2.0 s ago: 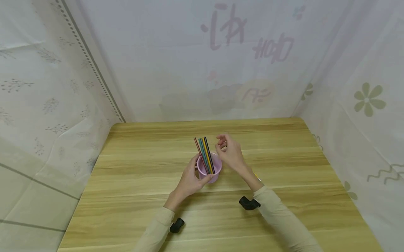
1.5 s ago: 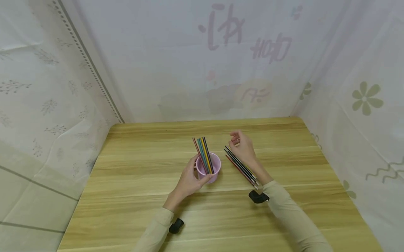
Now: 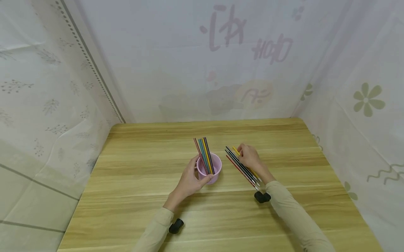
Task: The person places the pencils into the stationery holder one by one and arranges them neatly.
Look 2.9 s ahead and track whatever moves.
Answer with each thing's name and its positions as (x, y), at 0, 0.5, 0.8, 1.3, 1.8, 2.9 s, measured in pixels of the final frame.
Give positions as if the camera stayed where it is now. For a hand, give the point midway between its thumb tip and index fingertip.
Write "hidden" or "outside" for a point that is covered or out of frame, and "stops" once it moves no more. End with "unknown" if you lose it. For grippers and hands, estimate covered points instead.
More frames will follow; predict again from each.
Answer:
yellow pencil: (246, 165) (244, 157) (238, 149) (228, 144) (218, 138) (211, 156)
right hand: (236, 155) (233, 146) (228, 138) (221, 129) (214, 124) (207, 143)

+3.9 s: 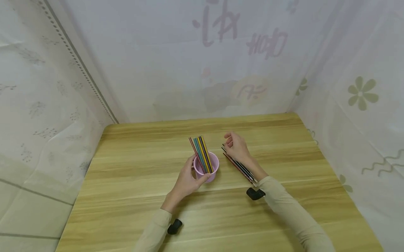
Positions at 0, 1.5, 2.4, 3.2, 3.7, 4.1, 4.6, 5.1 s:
dark blue striped pencil: (241, 163) (241, 161) (233, 146) (213, 134) (202, 146) (199, 151) (199, 155) (199, 155)
right hand: (222, 141) (230, 152) (223, 136) (207, 126) (195, 136) (192, 145) (194, 151) (210, 145)

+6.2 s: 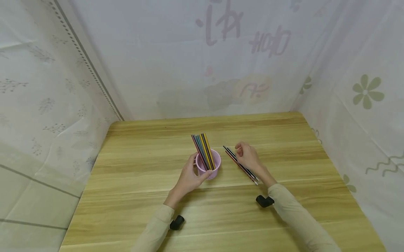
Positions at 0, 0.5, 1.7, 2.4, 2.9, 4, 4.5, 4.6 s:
black striped pencil: (241, 164) (244, 163) (230, 145) (209, 136) (206, 147) (204, 152) stops
right hand: (233, 152) (235, 156) (221, 133) (204, 127) (200, 139) (217, 139) (228, 145) (228, 147)

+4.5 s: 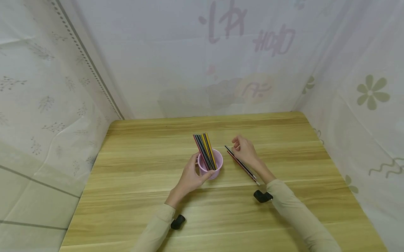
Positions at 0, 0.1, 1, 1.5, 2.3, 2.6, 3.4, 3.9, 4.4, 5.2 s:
dark striped pencil: (242, 164) (242, 164) (244, 163) (240, 151) (211, 136) (209, 144) (206, 151) stops
right hand: (230, 146) (230, 148) (232, 153) (230, 143) (207, 128) (204, 136) (202, 147) (215, 143) (226, 142) (231, 159)

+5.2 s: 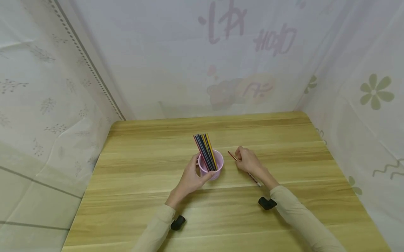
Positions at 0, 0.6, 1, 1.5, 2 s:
red striped pencil: (244, 168) (246, 168) (240, 160) (227, 137) (211, 138)
right hand: (232, 159) (234, 161) (229, 149) (220, 126) (206, 128)

